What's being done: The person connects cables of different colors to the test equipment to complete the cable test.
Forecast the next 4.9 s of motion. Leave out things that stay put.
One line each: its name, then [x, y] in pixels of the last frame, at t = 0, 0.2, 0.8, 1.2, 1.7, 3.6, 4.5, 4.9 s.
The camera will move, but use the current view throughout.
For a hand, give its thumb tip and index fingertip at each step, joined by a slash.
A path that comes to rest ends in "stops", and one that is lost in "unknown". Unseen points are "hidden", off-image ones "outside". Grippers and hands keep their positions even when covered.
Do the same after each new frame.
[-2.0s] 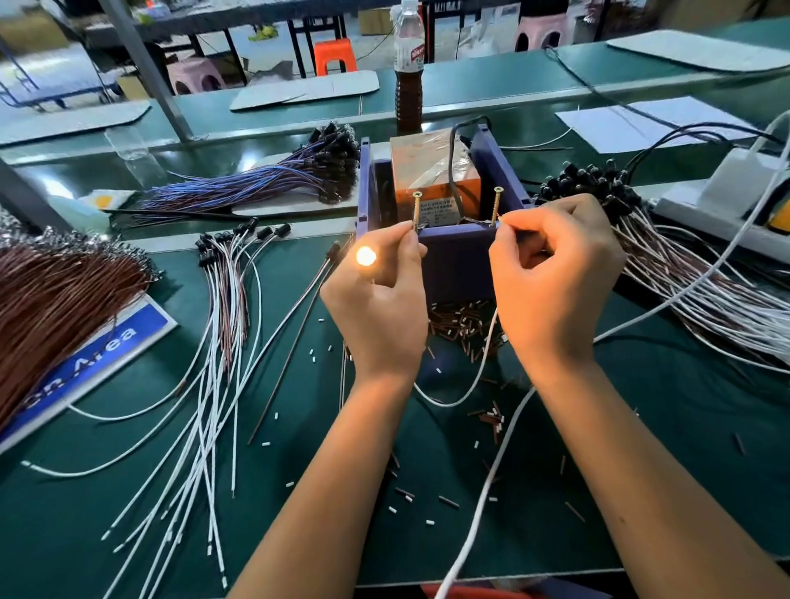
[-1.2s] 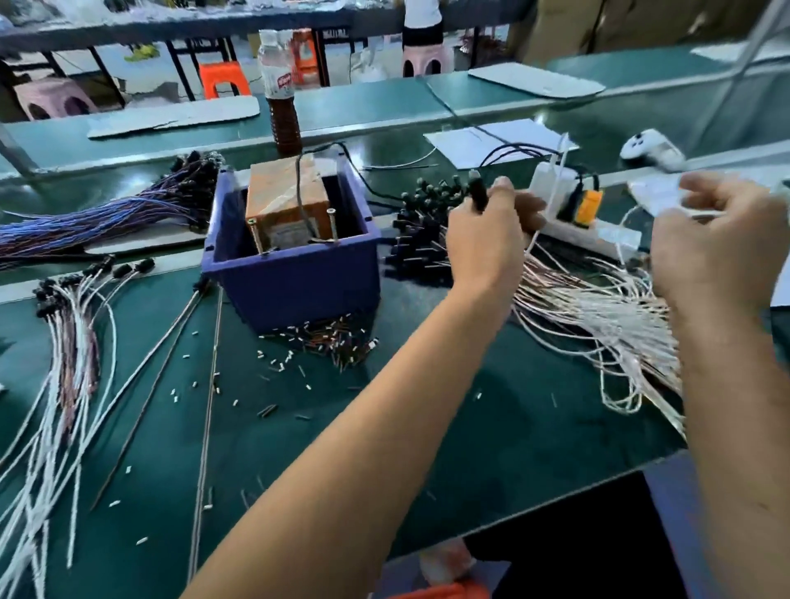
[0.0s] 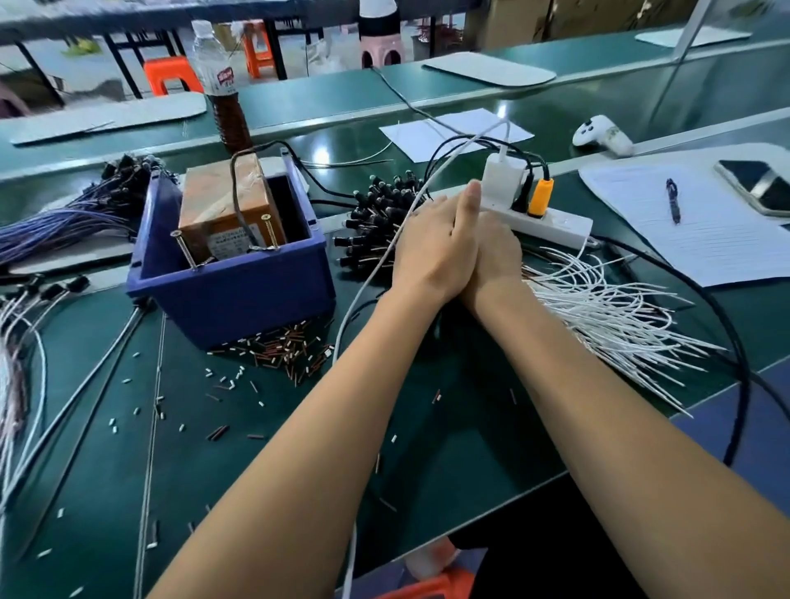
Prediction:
small bulb cable with white and brown wires: [141, 305] [141, 305] [141, 305] [141, 305] [141, 305] outside [253, 318] [259, 321]
left hand: [473, 188]/[484, 216] [473, 191]/[477, 210] [480, 239]/[475, 221] [323, 248]/[342, 263] [54, 363]/[61, 359] outside [253, 320]/[256, 315] [251, 325]/[248, 328]
right hand: [456, 226]/[451, 243] [468, 242]/[460, 246] [494, 258]/[499, 255] [346, 217]/[339, 217] [98, 371]/[87, 378] [224, 261]/[224, 261] [276, 312]/[275, 309] [293, 287]/[296, 294]

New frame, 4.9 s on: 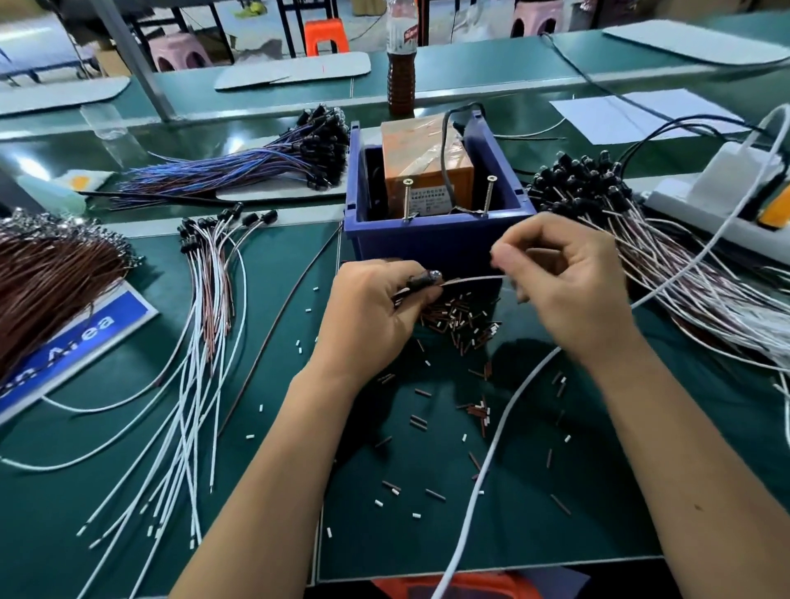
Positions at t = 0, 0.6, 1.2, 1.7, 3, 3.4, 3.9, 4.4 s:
small bulb cable with white and brown wires: [421, 283] [353, 243] [356, 238] [349, 228] [308, 233] [319, 241] [332, 246] [337, 243]
left hand: [432, 284]/[427, 287] [418, 258]/[429, 260] [436, 269]/[453, 274] [418, 249]/[446, 261] [383, 221]/[384, 212] [379, 227]/[384, 233] [388, 237]/[397, 236] [392, 233]/[398, 224]
right hand: [489, 256]/[491, 263] [595, 247]/[540, 242] [466, 289]/[461, 290] [444, 305]/[435, 324] [514, 242]/[507, 212] [514, 257]/[498, 221] [520, 257]/[500, 223] [507, 239]/[499, 213]

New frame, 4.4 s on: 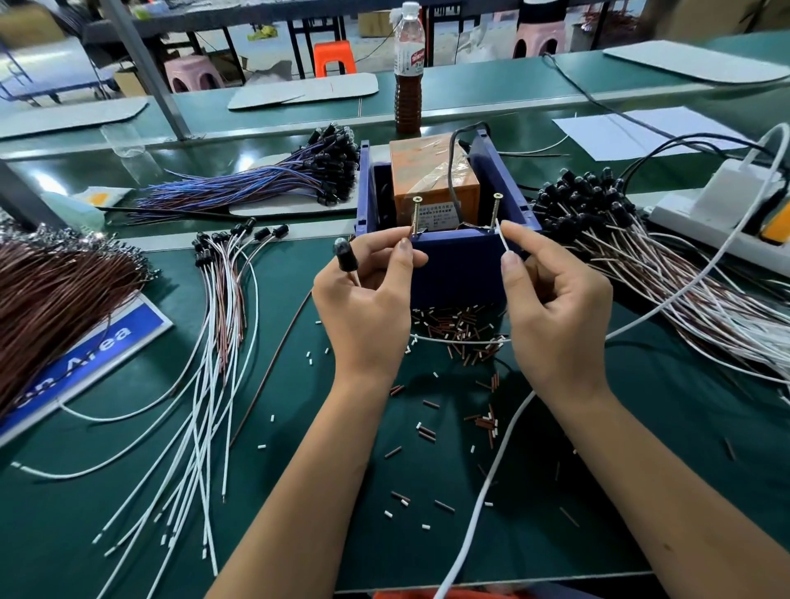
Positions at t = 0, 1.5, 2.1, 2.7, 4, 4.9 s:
small bulb cable with white and brown wires: [347, 257] [345, 258] [633, 197] [737, 176] hidden hidden
left hand: [401, 247]/[406, 239] [395, 246]/[403, 233] [705, 233]/[721, 232] [757, 174]/outside [660, 253]/[657, 237] [219, 302]/[210, 302]
right hand: [513, 253]/[504, 228] [529, 254]/[507, 224] outside outside/[789, 288] [758, 229]/[747, 199] [259, 330]/[246, 339]

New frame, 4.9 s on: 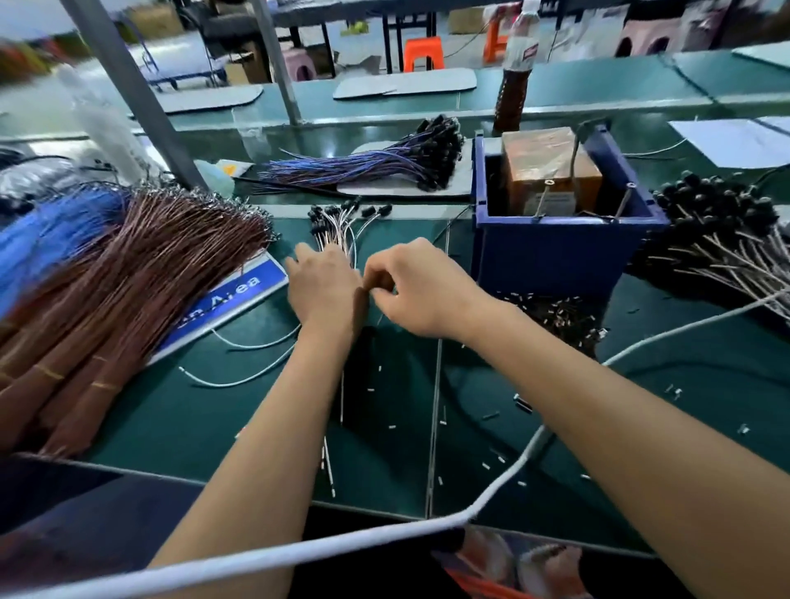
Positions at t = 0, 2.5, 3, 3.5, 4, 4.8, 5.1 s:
small bulb cable with white and brown wires: hidden [528, 151] [515, 280] [478, 255] [485, 228] [504, 238] [510, 240]
left hand: [337, 264]/[326, 264] [530, 151]/[538, 175] [531, 293]/[535, 296] [519, 283]/[523, 283] [553, 267]/[566, 270] [565, 292]/[567, 312] [563, 298]/[572, 312]
right hand: [380, 288]/[366, 296] [587, 210]/[591, 220] [570, 274]/[571, 283] [629, 286]/[620, 278] [621, 279]/[596, 307] [579, 272]/[547, 273] [572, 276]/[566, 286]

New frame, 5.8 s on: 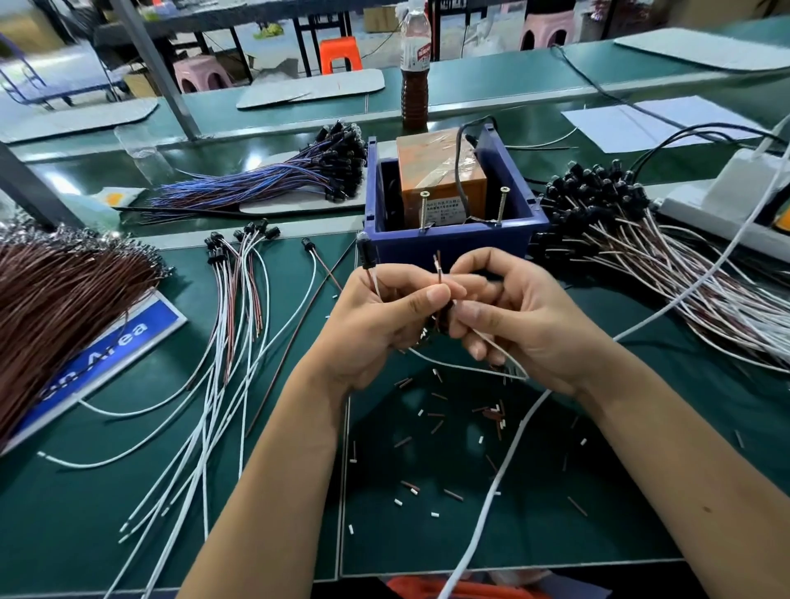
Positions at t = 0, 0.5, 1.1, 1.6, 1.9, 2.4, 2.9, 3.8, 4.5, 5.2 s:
small bulb cable with white and brown wires: [367, 252] [327, 235] [346, 248] [352, 245] [355, 258] [724, 151] outside hidden hidden hidden
left hand: [445, 292]/[453, 297] [414, 245]/[412, 246] [404, 239]/[409, 241] [409, 238]/[414, 237] [421, 229]/[424, 228] outside outside [683, 232]/[671, 262] [427, 326]/[455, 339] [315, 275]/[300, 276]
right hand: [459, 309]/[454, 280] [520, 244]/[507, 242] [531, 230]/[519, 217] [534, 230]/[515, 224] [559, 226]/[539, 220] outside outside [685, 250]/[677, 262] [475, 242]/[463, 230] [325, 320]/[320, 288]

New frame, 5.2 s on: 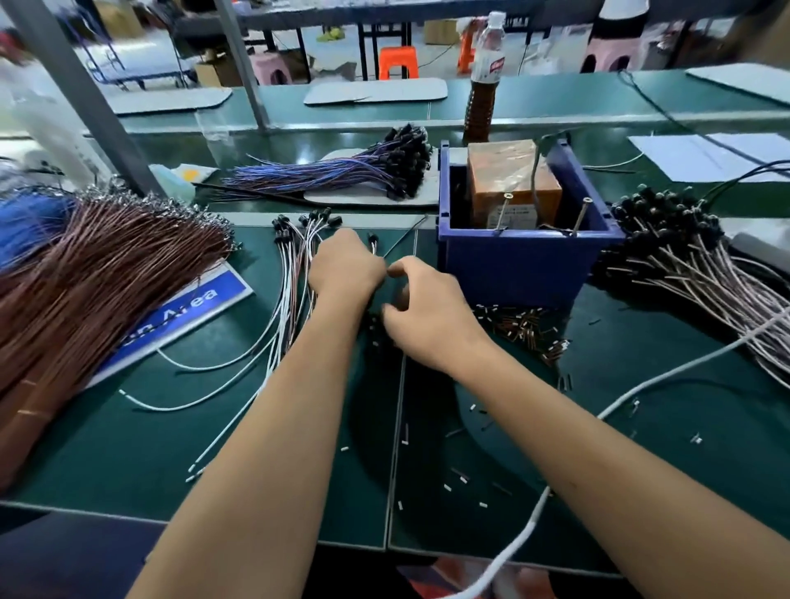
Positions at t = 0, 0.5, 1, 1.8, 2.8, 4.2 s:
small bulb cable with white and brown wires: [373, 241] [262, 28] [304, 109] [481, 293] [418, 264] [411, 259]
right hand: [388, 307]/[385, 276] [365, 184]/[358, 203] [508, 216]/[512, 230] [530, 285]/[530, 289] [609, 292]/[576, 289] [568, 254]/[557, 266]

